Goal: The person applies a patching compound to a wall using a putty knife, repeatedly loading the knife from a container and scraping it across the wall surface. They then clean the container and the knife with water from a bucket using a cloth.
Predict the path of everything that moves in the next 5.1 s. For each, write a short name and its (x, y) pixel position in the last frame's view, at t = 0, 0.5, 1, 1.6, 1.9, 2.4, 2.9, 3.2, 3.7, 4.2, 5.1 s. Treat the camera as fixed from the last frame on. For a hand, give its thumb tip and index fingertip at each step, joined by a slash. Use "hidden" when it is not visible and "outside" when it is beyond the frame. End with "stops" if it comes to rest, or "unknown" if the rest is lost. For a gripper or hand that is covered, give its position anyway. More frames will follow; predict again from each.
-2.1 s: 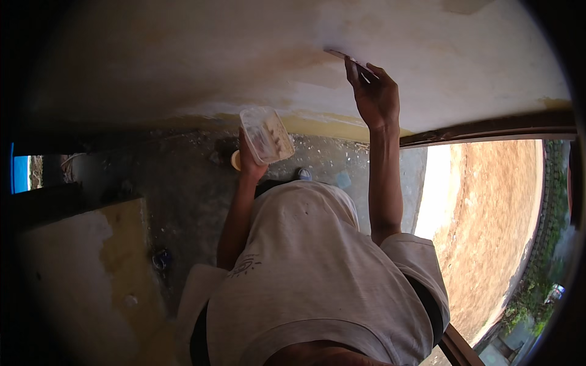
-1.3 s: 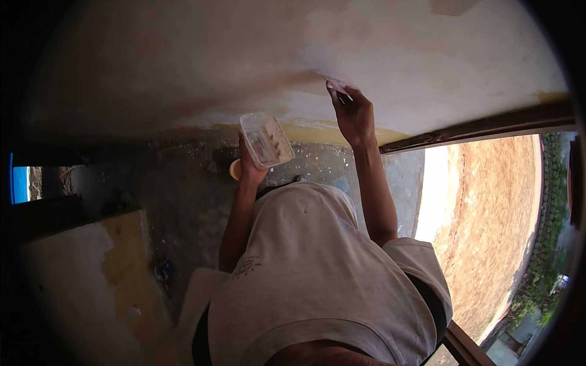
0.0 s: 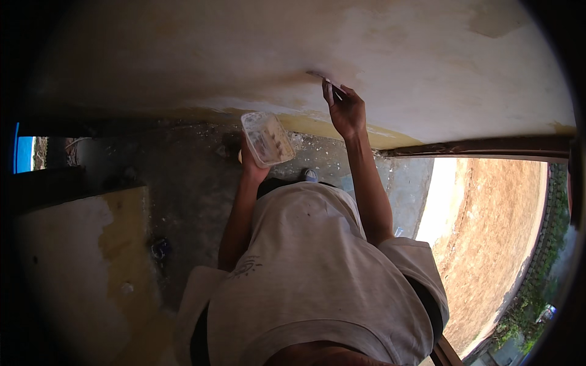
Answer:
clear rectangular plastic container: (267, 139) (275, 143) (286, 148) (290, 150) (288, 149) (291, 149) (288, 149) (291, 151) (273, 137) (261, 131) (253, 132)
red plastic putty scraper: (328, 81) (309, 136) (304, 146) (308, 150) (303, 150) (303, 152) (291, 149) (301, 150) (329, 122) (395, 73) (328, 110)
left hand: (242, 134)/(262, 125) (248, 130)/(272, 126) (260, 134)/(281, 128) (269, 132)/(291, 131) (265, 131)/(289, 130) (269, 134)/(293, 132) (264, 132)/(293, 131) (265, 132)/(294, 131) (253, 126)/(273, 123) (238, 117)/(261, 115) (233, 114)/(256, 115)
right hand: (344, 87)/(333, 81) (324, 149)/(321, 146) (314, 146)/(319, 147) (319, 150)/(320, 152) (316, 149)/(319, 150) (316, 154)/(318, 153) (301, 149)/(301, 151) (314, 150)/(308, 151) (339, 137)/(337, 126) (415, 90)/(410, 84) (337, 120)/(335, 115)

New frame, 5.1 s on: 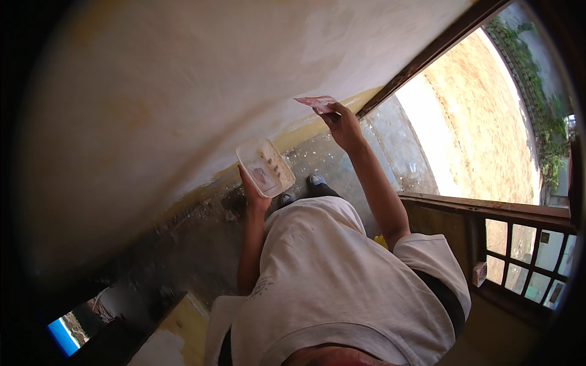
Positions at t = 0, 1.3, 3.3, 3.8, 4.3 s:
red plastic putty scraper: (318, 103) (282, 167) (265, 174) (269, 169) (275, 171)
left hand: (239, 164)/(257, 153) (238, 161)/(263, 154) (237, 176)/(257, 161) (239, 175)/(256, 160) (234, 176)/(252, 163)
right hand: (331, 105)/(325, 104) (291, 167)/(294, 164) (275, 181)/(276, 176) (275, 177)/(281, 177) (283, 174)/(290, 173)

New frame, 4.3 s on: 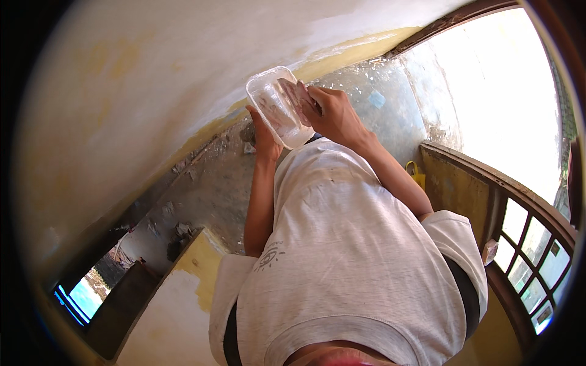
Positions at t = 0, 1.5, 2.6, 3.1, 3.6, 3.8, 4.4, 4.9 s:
clear rectangular plastic container: (279, 107) (295, 111) (298, 99) (306, 83) (311, 78) (308, 86) stops
red plastic putty scraper: (296, 100) (310, 104) (327, 91) (363, 42) outside (350, 13) outside outside
left hand: (248, 106)/(270, 91) (265, 101)/(293, 89) (267, 85)/(296, 78) (274, 76)/(300, 70) (280, 80)/(296, 69) (279, 94)/(290, 79) stops
right hand: (306, 103)/(314, 104) (320, 100)/(330, 103) (343, 90)/(332, 87) (380, 47)/(372, 44) outside (372, 14)/(357, 14) outside outside

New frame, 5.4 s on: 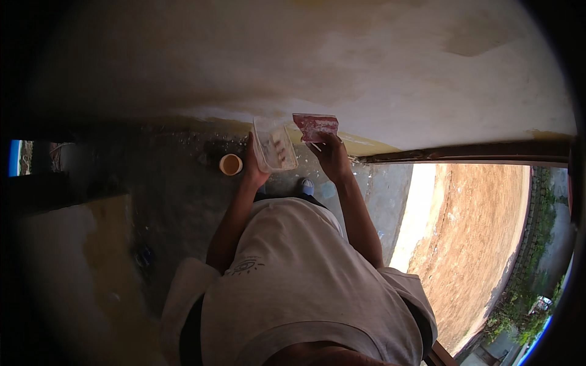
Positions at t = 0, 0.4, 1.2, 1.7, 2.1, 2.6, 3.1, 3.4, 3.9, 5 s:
clear rectangular plastic container: (274, 145) (270, 144) (257, 149) (259, 147) (269, 141) (253, 149) (244, 147) stops
red plastic putty scraper: (316, 126) (368, 85) (270, 147) (273, 153) (312, 145) (341, 73) (375, 80) (317, 105) (270, 100) (263, 101)
left hand: (249, 136)/(273, 134) (245, 133)/(269, 132) (237, 129)/(255, 130) (239, 123)/(263, 129) (248, 120)/(273, 126) (233, 129)/(255, 132) (227, 129)/(249, 130) (230, 126)/(251, 127) (228, 126)/(250, 127) (225, 126)/(246, 128)
right hand: (328, 135)/(319, 131) (391, 95)/(377, 88) (278, 151)/(281, 143) (282, 152)/(280, 154) (323, 152)/(321, 151) (319, 83)/(340, 68) (352, 86)/(369, 81) (309, 117)/(319, 109) (270, 111)/(275, 98) (268, 116)/(276, 103)

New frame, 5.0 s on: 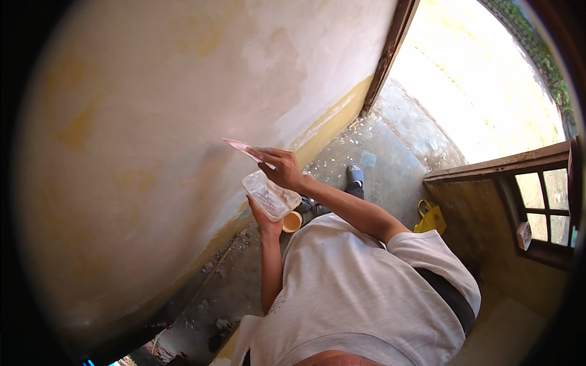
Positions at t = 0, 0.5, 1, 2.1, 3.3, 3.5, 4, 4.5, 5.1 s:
clear rectangular plastic container: (271, 195) (268, 196) (269, 192) (268, 183) (268, 183) (267, 176) (268, 176) (273, 182) (313, 233)
red plastic putty scraper: (247, 151) (233, 122) (235, 97) (226, 23) outside (237, 50) (247, 52) outside (323, 213)
left hand: (247, 197)/(261, 183) (244, 200)/(257, 183) (246, 197)/(257, 180) (243, 189)/(258, 173) (244, 189)/(255, 173) (241, 186)/(252, 169) (242, 186)/(256, 168) (249, 191)/(258, 176) (292, 249)/(299, 227)
right hand: (261, 156)/(255, 142) (242, 143)/(234, 126) (241, 119)/(233, 106) (257, 36)/(239, 23) outside (253, 71)/(236, 54) (258, 75)/(244, 55) (277, 1)/outside (332, 208)/(334, 207)

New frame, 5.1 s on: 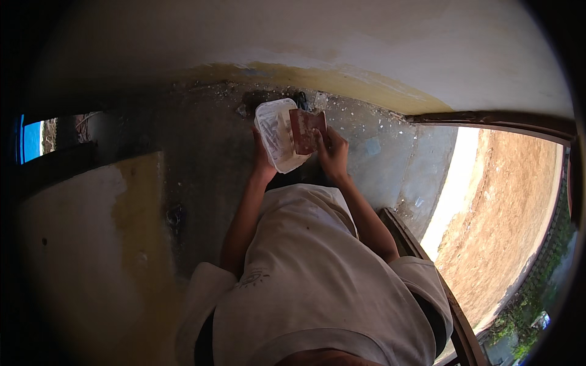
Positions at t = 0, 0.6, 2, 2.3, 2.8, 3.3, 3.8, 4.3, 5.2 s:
clear rectangular plastic container: (282, 135) (246, 162) (248, 135) (245, 130) (235, 121) (234, 118) (236, 116) (231, 114) (225, 112)
red plastic putty scraper: (308, 131) (252, 154) (257, 128) (254, 123) (242, 110) (238, 104) (239, 101) (233, 100) (228, 99)
white plastic cup: hidden hidden hidden (275, 113) (242, 108) (223, 103) (217, 104) (211, 105) (210, 99)
left hand: (254, 127)/(278, 119) (224, 156)/(245, 151) (236, 137)/(245, 130) (233, 131)/(244, 126) (220, 124)/(236, 111) (218, 122)/(235, 109) (223, 119)/(236, 108) (217, 117)/(231, 105) (212, 116)/(224, 100)
right hand: (318, 136)/(321, 137) (259, 163)/(263, 153) (285, 117)/(285, 116) (281, 111)/(280, 111) (248, 106)/(248, 106) (228, 101)/(228, 101) (225, 105)/(218, 99) (220, 105)/(211, 102) (218, 98)/(209, 94)

